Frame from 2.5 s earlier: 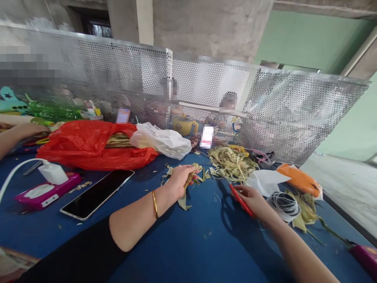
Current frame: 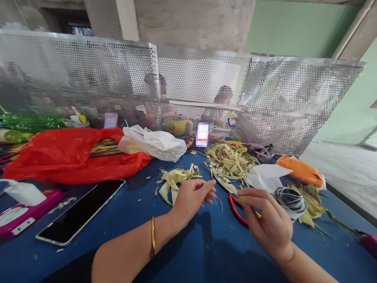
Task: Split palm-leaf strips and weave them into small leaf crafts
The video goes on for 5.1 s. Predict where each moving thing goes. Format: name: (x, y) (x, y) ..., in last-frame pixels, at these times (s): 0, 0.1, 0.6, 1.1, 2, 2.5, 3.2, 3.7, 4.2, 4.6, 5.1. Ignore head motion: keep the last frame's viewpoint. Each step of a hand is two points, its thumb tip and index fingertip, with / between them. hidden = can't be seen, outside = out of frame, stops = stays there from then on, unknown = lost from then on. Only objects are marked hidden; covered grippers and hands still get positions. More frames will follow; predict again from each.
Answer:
wide palm-leaf strip on a thin wire: (233, 190) (227, 193) (218, 187) (222, 189) (221, 189) (219, 188) (218, 188) (219, 186) (219, 188) (221, 190) (219, 188)
left hand: (215, 181)/(215, 193) (221, 183)/(223, 200) (226, 199)/(219, 200) (223, 197)/(224, 201) (228, 205)/(219, 204) (226, 200)/(218, 203) (222, 200)/(220, 204) (225, 199)/(221, 203) (225, 198)/(225, 206) (230, 203)/(223, 207) (223, 196)/(220, 207)
right hand: (245, 201)/(239, 201) (237, 207)/(229, 207) (226, 205)/(220, 207) (224, 203)/(229, 210) (223, 204)/(228, 206) (222, 201)/(230, 198) (229, 203)/(219, 203) (228, 198)/(227, 206) (225, 200)/(226, 204) (226, 203)/(231, 197) (229, 202)/(220, 200)

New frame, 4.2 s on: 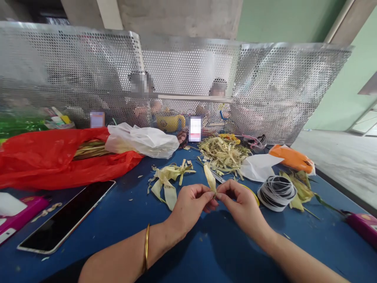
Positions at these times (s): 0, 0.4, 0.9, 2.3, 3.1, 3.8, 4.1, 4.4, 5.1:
right hand: (218, 193)/(219, 196) (218, 195)/(223, 190) (221, 195)/(212, 194) (217, 190)/(221, 191) (217, 192)/(218, 198) (219, 192)/(217, 199) (217, 192)/(219, 198) (217, 192)/(221, 195) (217, 193)/(218, 199)

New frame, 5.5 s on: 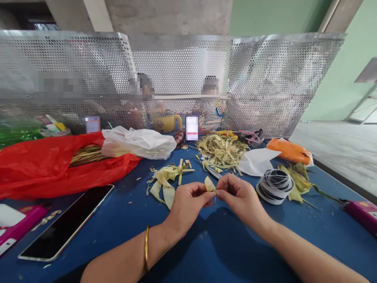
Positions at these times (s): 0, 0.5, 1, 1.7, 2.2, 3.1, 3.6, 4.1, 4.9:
left hand: (218, 192)/(215, 194) (213, 187)/(213, 193) (215, 190)/(218, 196) (215, 191)/(214, 196) (214, 190)/(212, 196) (214, 189)/(212, 191) (213, 187)/(209, 189) (216, 192)/(214, 192) (214, 188)/(213, 189)
right hand: (216, 190)/(220, 192) (218, 187)/(217, 192) (216, 189)/(218, 193) (215, 189)/(215, 193) (215, 189)/(212, 193) (216, 188)/(217, 190) (213, 189)/(214, 193) (215, 188)/(220, 183) (215, 188)/(216, 191)

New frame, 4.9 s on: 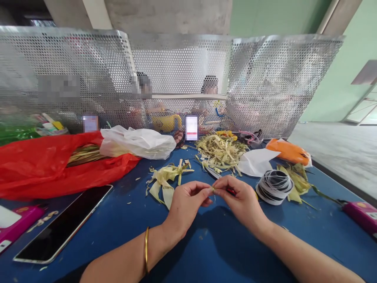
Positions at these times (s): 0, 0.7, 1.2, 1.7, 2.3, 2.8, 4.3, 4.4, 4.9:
cross-shaped piece of narrow leaf strips: (180, 171) (180, 171) (180, 171) (180, 171) (180, 171) (183, 170) (207, 181) stops
left hand: (214, 188)/(213, 189) (215, 188)/(213, 192) (212, 190)/(212, 197) (211, 190)/(211, 194) (205, 180)/(203, 186) (183, 171)/(182, 170) (200, 169)/(203, 173) (208, 176)/(205, 172) (198, 165)/(203, 174)

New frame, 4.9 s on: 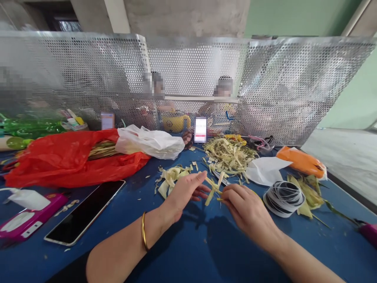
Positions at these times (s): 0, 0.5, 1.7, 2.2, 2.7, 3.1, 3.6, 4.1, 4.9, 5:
cross-shaped piece of narrow leaf strips: (214, 187) (214, 197) (217, 197) (220, 201) (220, 200) (214, 193) (220, 200) (227, 199) (220, 197) (219, 198)
left hand: (207, 171)/(210, 179) (218, 196)/(220, 195) (219, 195)/(222, 195) (224, 202)/(226, 200) (223, 200)/(226, 199) (217, 192)/(219, 194) (221, 205)/(224, 208) (220, 195)/(223, 195) (224, 199)/(220, 193) (223, 199)/(220, 194)
right hand: (225, 198)/(222, 203) (225, 203)/(221, 208) (221, 197)/(220, 201) (224, 199)/(226, 206) (224, 197)/(224, 201) (224, 201)/(217, 204) (222, 201)/(225, 204) (227, 193)/(225, 191) (225, 195)/(224, 193) (224, 195)/(226, 195)

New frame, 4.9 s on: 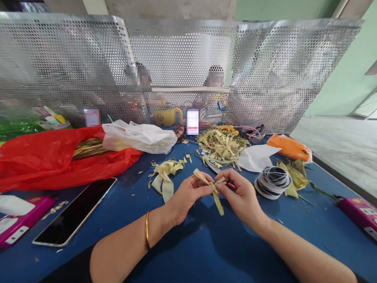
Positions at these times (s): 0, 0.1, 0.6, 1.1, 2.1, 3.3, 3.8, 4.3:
wide palm-leaf strip on a thin wire: (214, 187) (214, 187) (210, 193) (210, 197) (208, 195) (211, 194) (203, 187) (198, 181)
cross-shaped piece of narrow leaf strips: (213, 186) (212, 187) (208, 190) (209, 194) (206, 193) (209, 192) (202, 185) (197, 179)
left hand: (217, 187)/(212, 182) (216, 188)/(213, 183) (213, 188)/(208, 185) (216, 191)/(214, 196) (213, 191)/(212, 195) (216, 191)/(214, 198) (206, 186)/(208, 191) (202, 178)/(201, 183)
right hand: (217, 184)/(217, 182) (216, 183)/(218, 184) (217, 187)/(213, 190) (218, 192)/(214, 197) (221, 194)/(214, 194) (217, 188)/(218, 195) (221, 187)/(221, 186) (233, 191)/(229, 185)

